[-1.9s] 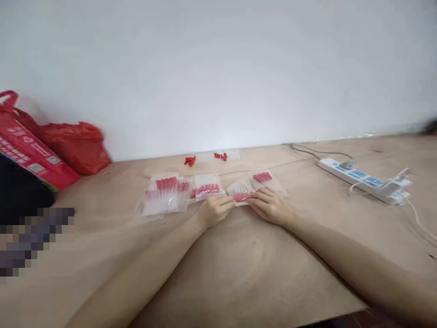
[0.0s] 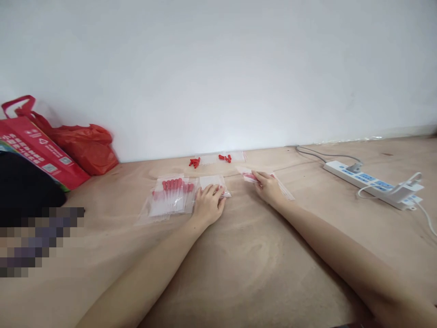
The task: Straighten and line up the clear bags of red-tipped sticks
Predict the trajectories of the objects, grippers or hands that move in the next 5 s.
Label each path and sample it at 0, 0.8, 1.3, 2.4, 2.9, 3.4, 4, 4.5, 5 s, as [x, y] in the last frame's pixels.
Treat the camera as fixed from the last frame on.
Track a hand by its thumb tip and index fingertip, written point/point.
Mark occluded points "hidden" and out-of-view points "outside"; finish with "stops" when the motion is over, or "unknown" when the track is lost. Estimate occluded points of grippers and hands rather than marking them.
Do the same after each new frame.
clear bag of red-tipped sticks: [250, 177] [236, 183] stops
clear bag of red-tipped sticks: [279, 187] [274, 187] [274, 186] [235, 218] [232, 223] [233, 222] [229, 218] stops
left hand: [224, 199]/[225, 190] [222, 181]/[228, 176] [245, 202]/[242, 189] [229, 219]/[233, 214] [220, 236]/[224, 235] [218, 234]/[223, 235] [219, 232]/[224, 231] [219, 233]/[223, 234] [222, 240]/[226, 228]
right hand: [257, 181]/[251, 172] [261, 178]/[263, 179] [264, 181]/[273, 183] [248, 210]/[243, 209] [253, 230]/[247, 229] [256, 226]/[253, 227] [228, 229]/[228, 230] [255, 222]/[253, 224] [246, 224]/[235, 218]

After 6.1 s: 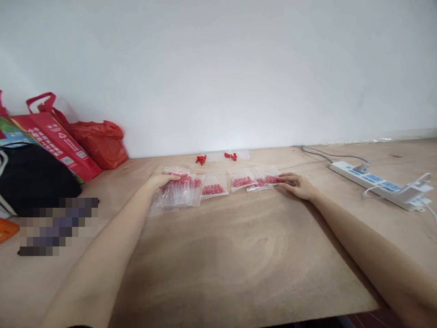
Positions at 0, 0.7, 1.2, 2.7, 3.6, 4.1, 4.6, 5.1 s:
clear bag of red-tipped sticks: [177, 178] [228, 181] [241, 198] [233, 197] [234, 200] [231, 184] [232, 180] [232, 179]
clear bag of red-tipped sticks: [180, 191] [180, 191] [180, 191] [180, 191] [180, 191] [180, 191] [176, 193] [184, 169]
left hand: [183, 178]/[176, 175] [230, 184]/[228, 175] [234, 212]/[236, 214] [223, 217]/[226, 216] [224, 216]/[226, 215] [193, 185]/[191, 180] [186, 181]/[174, 174] [188, 169]/[183, 163]
right hand: [280, 184]/[276, 180] [237, 182]/[234, 177] [253, 210]/[248, 208] [228, 216]/[232, 217] [251, 209]/[252, 212] [245, 189]/[245, 192] [240, 185]/[241, 186] [250, 199]/[249, 201]

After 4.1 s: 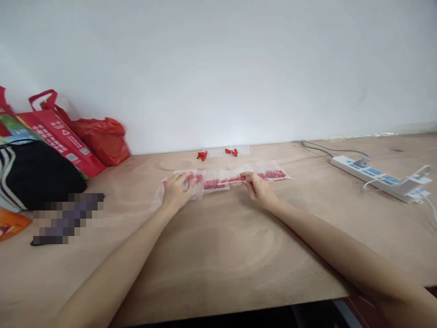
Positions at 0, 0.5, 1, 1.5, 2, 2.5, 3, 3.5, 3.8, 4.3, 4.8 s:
clear bag of red-tipped sticks: [182, 186] [178, 188] [186, 164] [240, 193] [242, 205] stops
left hand: [195, 180]/[193, 175] [188, 177]/[176, 170] [190, 164]/[185, 159] [236, 199]/[233, 195] [234, 221]/[237, 222] [229, 223]/[233, 224] [229, 221]/[233, 222] [229, 220]/[233, 221] [228, 221]/[231, 221] [234, 220]/[237, 218] [236, 218]/[239, 218]
right hand: [245, 184]/[246, 186] [241, 180]/[242, 181] [250, 193]/[249, 195] [250, 197]/[242, 192] [259, 217]/[253, 217] [262, 219]/[261, 221] [253, 219]/[252, 218] [237, 218]/[240, 221] [257, 216]/[256, 217] [258, 213]/[264, 215] [255, 218]/[263, 219]

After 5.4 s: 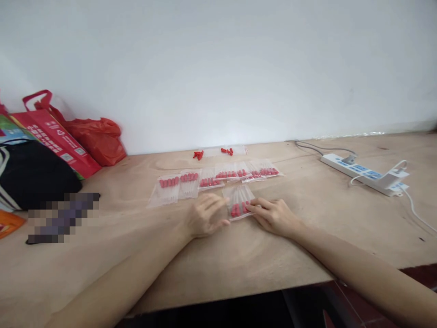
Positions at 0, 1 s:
clear bag of red-tipped sticks: [239, 202] [259, 172]
left hand: [227, 219]/[229, 202] [170, 178]/[163, 177]
right hand: [256, 213]/[247, 209] [266, 172]/[266, 173]

